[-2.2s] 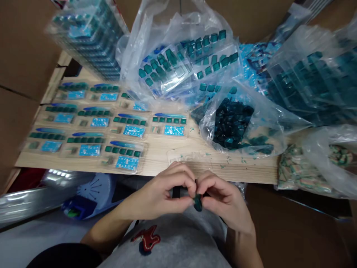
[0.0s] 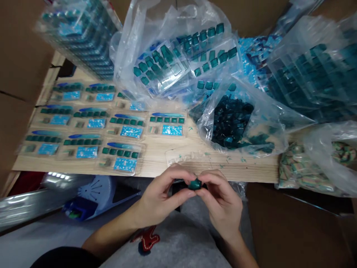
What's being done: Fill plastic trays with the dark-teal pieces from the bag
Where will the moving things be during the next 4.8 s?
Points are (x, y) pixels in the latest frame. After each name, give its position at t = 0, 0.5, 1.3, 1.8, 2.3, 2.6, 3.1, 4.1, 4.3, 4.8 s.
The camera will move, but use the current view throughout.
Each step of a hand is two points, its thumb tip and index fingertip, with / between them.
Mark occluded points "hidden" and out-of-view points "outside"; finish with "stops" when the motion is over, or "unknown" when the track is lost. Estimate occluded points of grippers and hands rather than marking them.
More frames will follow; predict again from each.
dark-teal piece: (195, 184) (207, 163) (205, 157) (203, 154) stops
handful of dark-teal pieces: hidden hidden hidden (224, 114) (220, 155) (207, 156) (205, 171) (203, 182) (206, 181) (202, 174)
left hand: (193, 192)/(193, 179) (188, 179)/(190, 166) (221, 134)/(230, 133) (219, 115)/(226, 114) (228, 160)/(233, 157) (204, 154)/(214, 145) (192, 172)/(198, 166) (194, 177)/(186, 178) (193, 184)/(193, 179) (186, 177)/(189, 175)
right hand: (197, 187)/(196, 179) (210, 168)/(206, 162) (203, 163)/(199, 154) (216, 174)/(209, 166) (227, 140)/(212, 139) (215, 146)/(201, 144) (196, 168)/(195, 167) (194, 184)/(190, 168) (194, 182)/(191, 171) (188, 177)/(187, 170)

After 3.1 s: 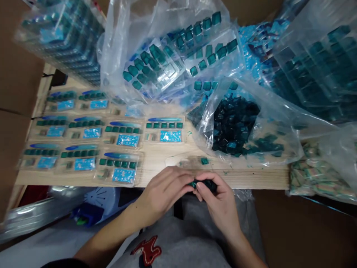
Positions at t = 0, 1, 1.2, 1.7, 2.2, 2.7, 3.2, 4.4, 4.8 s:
handful of dark-teal pieces: (206, 186) (203, 200) (207, 198) (202, 190) (199, 200) (203, 211) (198, 209) hidden hidden
dark-teal piece: hidden (191, 192) (193, 190) (187, 186) (182, 199) (186, 225) (182, 215) (197, 167) (199, 161)
left hand: (191, 188)/(198, 181) (194, 193)/(185, 193) (192, 201)/(193, 193) (185, 194)/(188, 189) (179, 202)/(184, 203) (182, 221)/(183, 227) (181, 216)/(180, 222) (177, 177)/(183, 171) (176, 171)/(182, 165)
right hand: (196, 182)/(195, 180) (194, 200)/(188, 185) (194, 198)/(190, 187) (187, 191)/(186, 184) (185, 202)/(177, 192) (188, 229)/(195, 228) (181, 221)/(186, 219) (199, 172)/(192, 165) (206, 163)/(198, 155)

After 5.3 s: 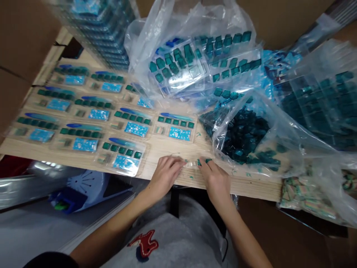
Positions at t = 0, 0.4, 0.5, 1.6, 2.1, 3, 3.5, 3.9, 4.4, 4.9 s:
handful of dark-teal pieces: hidden (206, 180) (203, 178) hidden hidden (212, 176) (203, 165) (199, 171) (192, 181) (193, 185)
dark-teal piece: hidden hidden hidden hidden hidden (201, 167) (190, 161) stops
left hand: (180, 168)/(187, 164) (188, 179)/(193, 171) (199, 193)/(202, 176) (196, 188)/(195, 181) (195, 202)/(191, 194) (180, 176)/(187, 173) (182, 165)/(185, 160) (189, 172)/(188, 165) (173, 176)/(177, 173) (171, 182)/(182, 174)

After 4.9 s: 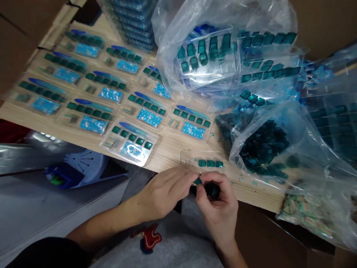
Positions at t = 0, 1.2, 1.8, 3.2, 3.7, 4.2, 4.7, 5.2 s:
clear plastic tray: (202, 165) (202, 165) (202, 165) (202, 165) (202, 165) (203, 181) (214, 174) (266, 64)
dark-teal piece: (219, 164) (219, 164) (219, 164) (219, 164) (219, 164) (226, 183) (257, 177) (324, 51)
handful of dark-teal pieces: (212, 191) hidden (203, 183) hidden hidden hidden hidden hidden
dark-teal piece: (211, 163) (211, 163) (211, 163) (211, 163) (211, 163) (213, 177) (233, 167) (301, 47)
dark-teal piece: (202, 162) (202, 162) (202, 162) (202, 162) (202, 162) (203, 172) (215, 160) (276, 41)
dark-teal piece: (197, 181) (196, 163) (193, 162) (193, 162) (193, 162) (194, 167) (200, 154) (263, 33)
dark-teal piece: hidden hidden hidden (185, 162) (185, 162) (184, 160) (180, 146) (244, 26)
left hand: (190, 184)/(201, 177) (172, 170)/(179, 164) (192, 177)/(199, 167) (170, 165)/(175, 166) (186, 184)/(184, 183) (171, 186)/(174, 190) (168, 198)/(179, 196) (258, 64)/(253, 70)
right hand: (200, 184)/(200, 181) (196, 165)/(193, 163) (205, 177)/(194, 151) (184, 164)/(183, 162) (217, 174)/(216, 160) (255, 192)/(251, 182) (267, 212)/(282, 181) (270, 206)/(256, 185)

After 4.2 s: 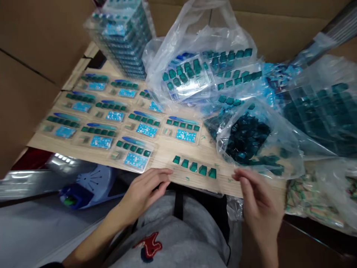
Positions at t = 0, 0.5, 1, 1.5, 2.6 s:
clear plastic tray: (194, 174) (198, 163) (227, 73) (222, 71) (191, 76)
dark-teal piece: (213, 173) (230, 159) (263, 59) hidden (201, 62)
dark-teal piece: (202, 170) (214, 155) (249, 58) hidden (192, 66)
dark-teal piece: (194, 167) (197, 151) (230, 57) hidden (183, 68)
dark-teal piece: (185, 163) (183, 147) (218, 54) hidden (175, 70)
dark-teal piece: (177, 159) (167, 144) (204, 52) hidden (168, 74)
left hand: (166, 181)/(169, 185) (159, 184)/(168, 183) (212, 76)/(212, 80) (226, 77)/(227, 72) (172, 124)/(173, 115)
right hand: (241, 179)/(236, 170) (241, 187)/(249, 158) (251, 186)/(238, 171) unknown

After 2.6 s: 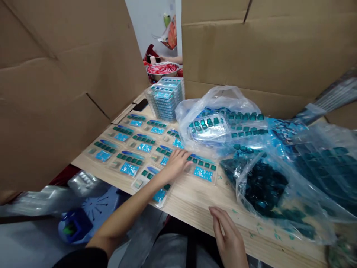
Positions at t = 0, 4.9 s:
right hand: (213, 221)/(207, 211) (207, 205)/(205, 198)

